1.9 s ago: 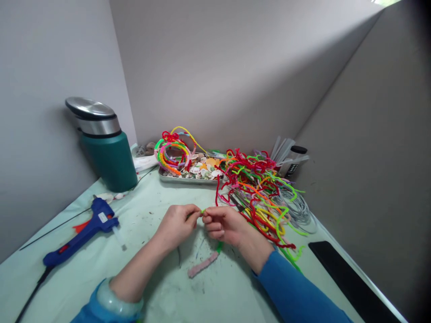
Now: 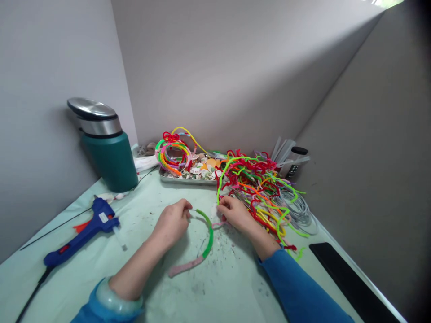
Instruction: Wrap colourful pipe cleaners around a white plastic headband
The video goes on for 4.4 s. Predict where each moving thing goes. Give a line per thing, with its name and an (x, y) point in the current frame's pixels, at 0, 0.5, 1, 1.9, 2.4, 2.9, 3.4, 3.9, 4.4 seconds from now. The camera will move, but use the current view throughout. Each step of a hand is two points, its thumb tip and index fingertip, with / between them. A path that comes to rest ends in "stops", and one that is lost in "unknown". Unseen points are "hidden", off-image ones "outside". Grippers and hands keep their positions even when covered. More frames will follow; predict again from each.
headband partly wrapped in pink and green: (209, 225) (213, 228) (219, 233) (219, 233) (221, 230) (225, 238) (224, 231) (223, 231) (219, 243)
lime green pipe cleaner: (228, 163) (228, 179) (225, 184) (226, 185) (231, 183) (212, 162) (212, 183) (210, 185) (203, 187)
pink pipe cleaner: (219, 224) (220, 231) (220, 239) (221, 242) (223, 239) (229, 246) (227, 244) (222, 257) (220, 255)
left hand: (186, 210)/(192, 210) (200, 213)/(198, 217) (204, 216)/(203, 220) (206, 221)/(204, 224) (207, 218)/(207, 223) (208, 222)/(208, 228) (208, 222)/(212, 223) (206, 219)/(212, 217) (198, 214)/(199, 218)
right hand: (218, 208)/(220, 210) (209, 209)/(211, 210) (204, 215)/(206, 215) (206, 210)/(210, 215) (210, 207)/(215, 215) (210, 211)/(214, 217) (208, 212)/(211, 219) (206, 208)/(206, 221) (204, 217)/(201, 217)

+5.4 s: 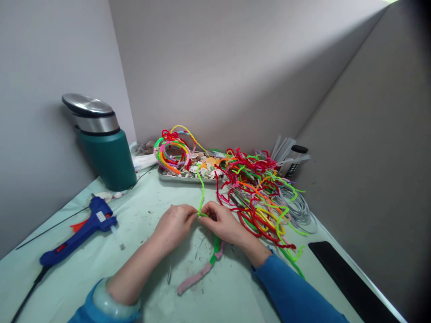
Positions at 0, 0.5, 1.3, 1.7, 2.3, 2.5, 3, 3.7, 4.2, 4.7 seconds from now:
headband partly wrapped in pink and green: (218, 241) (218, 246) (219, 249) (220, 245) (223, 242) (222, 239) (222, 238) (220, 236) (220, 233) (215, 242)
lime green pipe cleaner: (203, 188) (202, 187) (200, 188) (199, 189) (215, 192) (215, 192) (215, 192) (217, 194) (199, 207) (197, 214)
pink pipe cleaner: (220, 253) (220, 254) (221, 255) (222, 251) (223, 250) (223, 251) (221, 251) (220, 251) (221, 241) (221, 246)
left hand: (196, 215)/(199, 218) (197, 214)/(199, 218) (198, 213)/(196, 222) (197, 211)/(194, 221) (201, 211)/(194, 221) (200, 210)/(200, 217) (196, 215)/(204, 209) (195, 211)/(199, 213) (195, 207)/(196, 211) (191, 210)/(196, 211)
right hand: (203, 219)/(203, 218) (205, 217)/(204, 218) (205, 219)/(203, 219) (202, 218)/(198, 214) (204, 221)/(198, 209) (204, 219)/(198, 207) (205, 216)/(199, 207) (203, 213)/(199, 212) (205, 207)/(201, 207) (199, 222)/(196, 220)

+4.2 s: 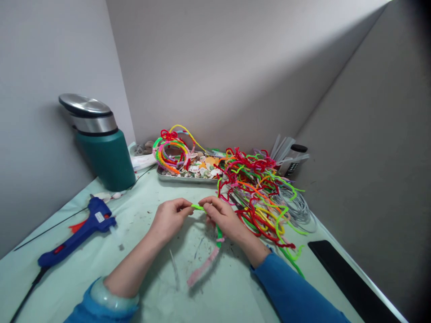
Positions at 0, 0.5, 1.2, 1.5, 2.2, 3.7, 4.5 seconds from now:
headband partly wrapped in pink and green: (220, 232) (214, 242) (215, 246) (215, 242) (219, 240) (218, 242) (217, 238)
lime green pipe cleaner: (198, 207) (196, 214) (210, 223) (215, 184) (236, 222) (231, 207) (233, 201)
pink pipe cleaner: (220, 240) (220, 246) (220, 254) (223, 258) (223, 252) stops
red pipe cleaner: (220, 192) (220, 195) (221, 198) (215, 207) (201, 227) stops
left hand: (194, 207)/(195, 211) (190, 210)/(195, 211) (195, 215)/(196, 221) (198, 221)/(199, 227) (196, 213)/(200, 219) (198, 210)/(199, 216) (198, 208)/(198, 214)
right hand: (204, 207)/(200, 206) (198, 222)/(195, 220) (201, 218)/(194, 206) (210, 203)/(201, 205) (200, 211)/(198, 214) (201, 214)/(199, 218) (200, 216)/(200, 217)

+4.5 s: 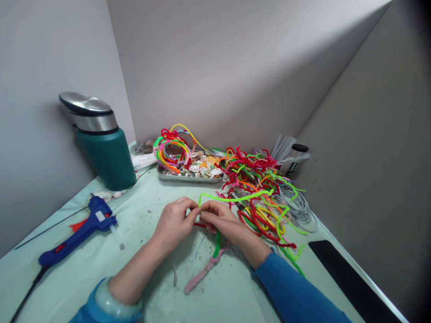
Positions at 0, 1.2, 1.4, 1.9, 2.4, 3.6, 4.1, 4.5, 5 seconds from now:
lime green pipe cleaner: (234, 200) (236, 194) (236, 198) (240, 202) (222, 174) (212, 177) (212, 183) (212, 191) (209, 196)
right hand: (201, 215)/(200, 216) (203, 212)/(202, 212) (203, 211)/(204, 214) (204, 212)/(205, 215) (204, 214)/(203, 215) (204, 211)/(204, 212) stops

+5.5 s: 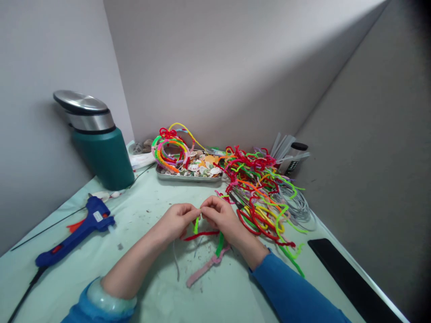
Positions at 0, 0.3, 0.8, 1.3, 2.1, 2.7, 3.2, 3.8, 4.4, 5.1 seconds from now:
headband partly wrapped in pink and green: (222, 239) (222, 240) (223, 240) (223, 240) (223, 241) (222, 242) (222, 242) (222, 242) (221, 242) (195, 187)
lime green pipe cleaner: (197, 224) (198, 225) (202, 224) (198, 224) (206, 221) (206, 226) (202, 219) (205, 224) (204, 226) (186, 210)
pink pipe cleaner: (224, 252) (225, 252) (226, 252) (226, 252) (226, 252) (225, 253) (225, 253) (225, 253) (223, 252) (206, 214)
red pipe cleaner: (207, 233) (209, 234) (209, 234) (209, 234) (212, 232) (210, 224) (207, 225) (205, 229) (205, 233) (213, 236)
left hand: (204, 210)/(194, 221) (203, 210)/(196, 223) (203, 216)/(202, 223) (201, 216)/(199, 224) (199, 213)/(199, 218) (198, 212)/(196, 218) (199, 208)/(194, 219) (196, 202)/(194, 219) (200, 206)/(188, 218) (167, 185)/(169, 190)
right hand: (202, 209)/(204, 210) (202, 209)/(203, 210) (204, 208)/(203, 211) (203, 209)/(202, 211) (202, 208)/(203, 210) (201, 210)/(202, 212) (200, 210)/(201, 212) (201, 210)/(202, 213) (201, 207)/(202, 213) (211, 202)/(210, 208)

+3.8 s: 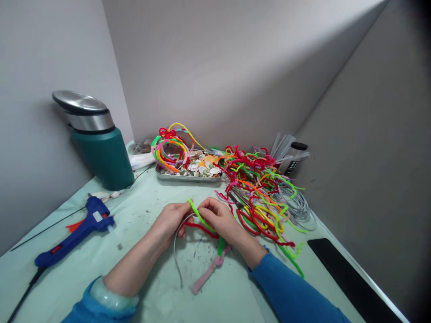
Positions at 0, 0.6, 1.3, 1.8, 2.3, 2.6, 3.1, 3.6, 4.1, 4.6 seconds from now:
headband partly wrapped in pink and green: (222, 242) (220, 242) (195, 187) (195, 185) (213, 209) (219, 230) (220, 235) (220, 247) (220, 241) (220, 242)
lime green pipe cleaner: (205, 223) (203, 226) (185, 210) (184, 206) (196, 223) (199, 232) (196, 166) (218, 233) (226, 221) (188, 172)
pink pipe cleaner: (224, 253) (223, 252) (205, 214) (218, 203) (272, 169) hidden hidden hidden hidden hidden
red pipe cleaner: (205, 229) (204, 233) (213, 236) hidden hidden hidden hidden hidden hidden hidden
left hand: (196, 201)/(193, 219) (200, 206)/(188, 218) (166, 185)/(169, 190) (165, 184)/(168, 188) (186, 195)/(187, 204) (194, 200)/(189, 212) (200, 207)/(196, 217) (197, 203)/(189, 218) (196, 207)/(196, 209) (195, 209)/(200, 210)
right hand: (200, 210)/(201, 213) (201, 207)/(201, 213) (210, 202)/(210, 207) (214, 204)/(215, 207) (266, 170)/(277, 162) (206, 209)/(204, 208) (202, 208)/(195, 190) (197, 216)/(197, 215) (203, 210)/(204, 213) (202, 210)/(201, 211)

